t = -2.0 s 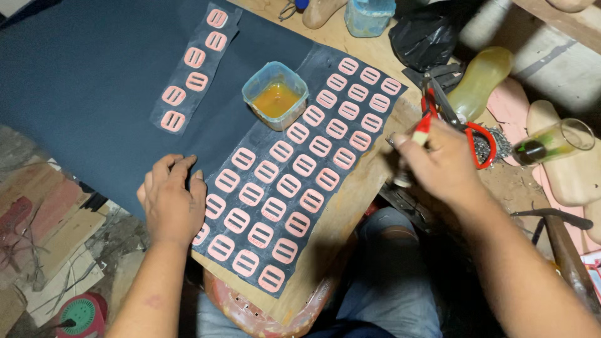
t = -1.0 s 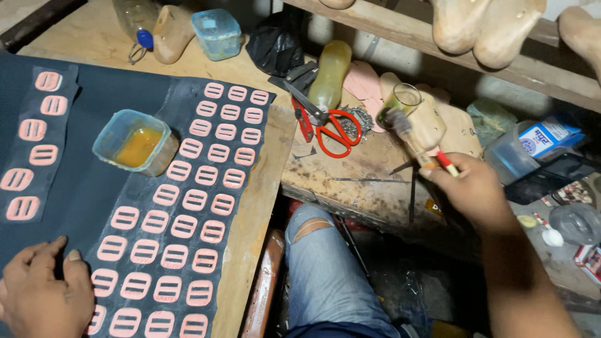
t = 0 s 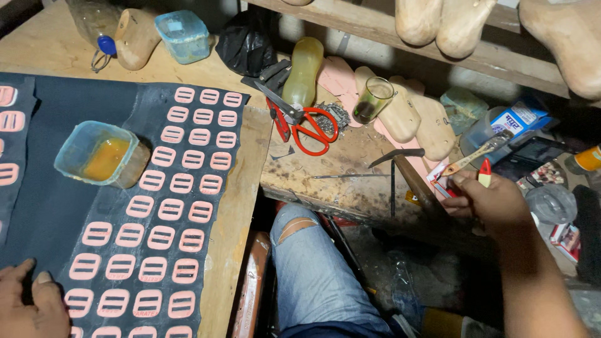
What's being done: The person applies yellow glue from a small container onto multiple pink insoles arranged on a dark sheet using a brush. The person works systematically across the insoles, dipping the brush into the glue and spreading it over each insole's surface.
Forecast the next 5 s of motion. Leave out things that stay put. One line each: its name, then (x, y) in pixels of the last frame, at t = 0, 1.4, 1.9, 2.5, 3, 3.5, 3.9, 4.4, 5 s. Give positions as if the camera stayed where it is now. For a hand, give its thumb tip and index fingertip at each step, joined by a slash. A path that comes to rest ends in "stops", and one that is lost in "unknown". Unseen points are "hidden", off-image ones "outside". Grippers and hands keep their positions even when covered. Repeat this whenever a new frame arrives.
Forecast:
small brush with cream handle and red tip: (483, 186) (42, 144) (211, 124) (207, 115) (213, 105) (66, 133) (95, 138) (233, 115) (234, 127)
left hand: (51, 261)/(41, 248) outside (7, 287)/outside (20, 279)/(1, 265) (19, 280)/outside (10, 282)/outside (9, 285)/outside (17, 283)/outside (17, 281)/outside
right hand: (455, 177)/(449, 177) (27, 149)/(42, 138) (197, 123)/(209, 124) (196, 120)/(208, 114) (201, 110)/(221, 98) (59, 143)/(71, 132) (83, 131)/(102, 122) (225, 106)/(235, 109) (229, 130)/(235, 123)

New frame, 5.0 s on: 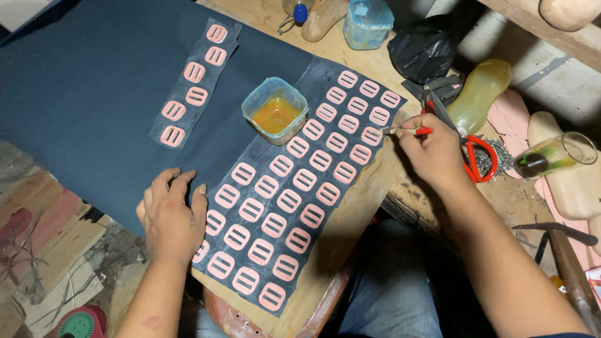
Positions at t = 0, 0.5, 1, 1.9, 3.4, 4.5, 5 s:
small brush with cream handle and red tip: (407, 131) (393, 146) (375, 126) (382, 119) (400, 125) (395, 112) (378, 134)
right hand: (401, 133)/(408, 128) (381, 147)/(390, 139) (363, 128)/(376, 122) (375, 120)/(379, 113) (397, 128)/(398, 125) (385, 109)/(388, 109) (372, 137)/(383, 135)

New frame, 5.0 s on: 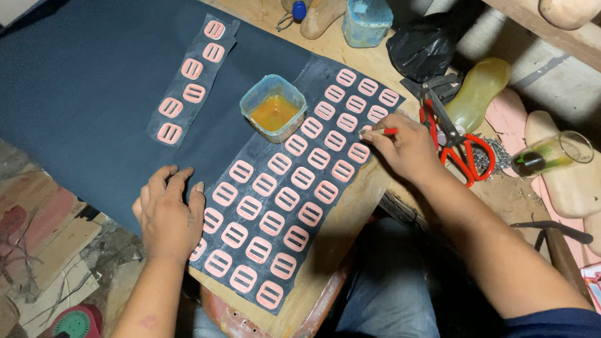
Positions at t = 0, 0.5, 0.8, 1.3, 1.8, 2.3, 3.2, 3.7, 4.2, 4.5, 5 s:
small brush with cream handle and red tip: (377, 132) (398, 137) (401, 124) (379, 131) (388, 146) (371, 153) (301, 105) (325, 112) (275, 240) (247, 274) (224, 283)
left hand: (200, 188)/(190, 171) (199, 189)/(189, 172) (199, 188)/(189, 171) (199, 187)/(189, 171) (199, 188)/(189, 171) (200, 188)/(190, 171) (191, 190)/(182, 173) (187, 192)/(177, 176) (178, 201)/(170, 185) (173, 207)/(160, 192) (170, 209)/(151, 193)
right hand: (371, 135)/(381, 133) (392, 138)/(397, 135) (395, 126)/(401, 120) (374, 134)/(379, 130) (380, 151)/(385, 144) (360, 155)/(365, 155) (300, 115)/(298, 106) (323, 93)/(318, 112) (272, 242)/(268, 239) (240, 283)/(244, 271) (215, 296)/(222, 285)

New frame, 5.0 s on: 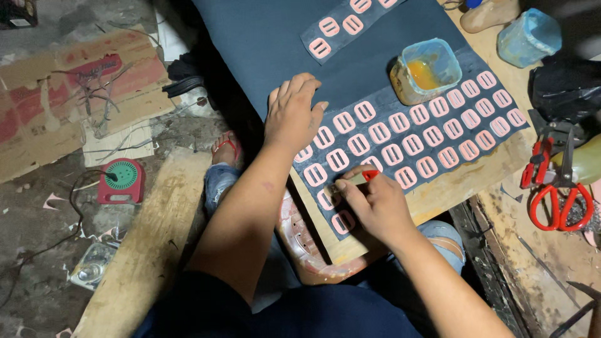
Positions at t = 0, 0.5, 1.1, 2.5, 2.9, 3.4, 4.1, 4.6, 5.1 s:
small brush with cream handle and red tip: (352, 182) (354, 192) (351, 184) (348, 230) (364, 216) (445, 60) (370, 211) (377, 203) (344, 175)
left hand: (324, 105)/(317, 84) (304, 94)/(304, 71) (291, 102)/(302, 74) (293, 104)/(303, 91) stops
right hand: (342, 188)/(347, 184) (343, 200)/(344, 193) (345, 193)/(347, 187) (344, 239)/(334, 222) (360, 220)/(356, 205) (436, 64)/(448, 58) (358, 210)/(362, 205) (362, 205)/(364, 202) (342, 188)/(339, 179)

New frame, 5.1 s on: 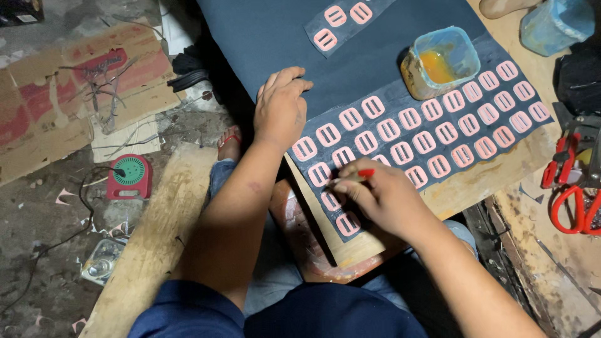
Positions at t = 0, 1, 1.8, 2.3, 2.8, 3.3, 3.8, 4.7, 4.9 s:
small brush with cream handle and red tip: (349, 178) (360, 230) (361, 221) (372, 187) (357, 219) (494, 67) (417, 146) (375, 147) (360, 166)
right hand: (347, 192)/(344, 182) (353, 241)/(341, 223) (353, 227)/(350, 216) (357, 196)/(357, 193) (349, 219)/(348, 211) (476, 71)/(486, 63) (416, 141)/(415, 140) (362, 148)/(376, 144) (352, 165)/(364, 161)

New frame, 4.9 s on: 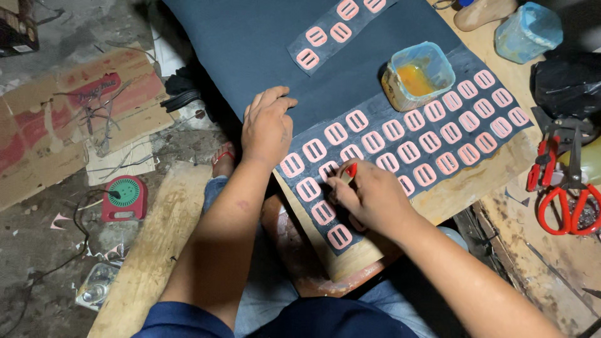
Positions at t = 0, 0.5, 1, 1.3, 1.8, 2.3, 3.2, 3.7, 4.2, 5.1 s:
small brush with cream handle and red tip: (343, 180) (386, 180) (376, 190) (372, 219) (359, 218) (373, 230) (474, 81) (388, 171) (390, 187) (387, 188)
right hand: (334, 180)/(346, 175) (375, 182)/(378, 181) (367, 193)/(369, 188) (365, 225)/(362, 216) (358, 230)/(353, 220) (372, 227)/(373, 216) (452, 82)/(449, 91) (381, 175)/(385, 170) (379, 194)/(380, 189) (383, 195)/(381, 188)

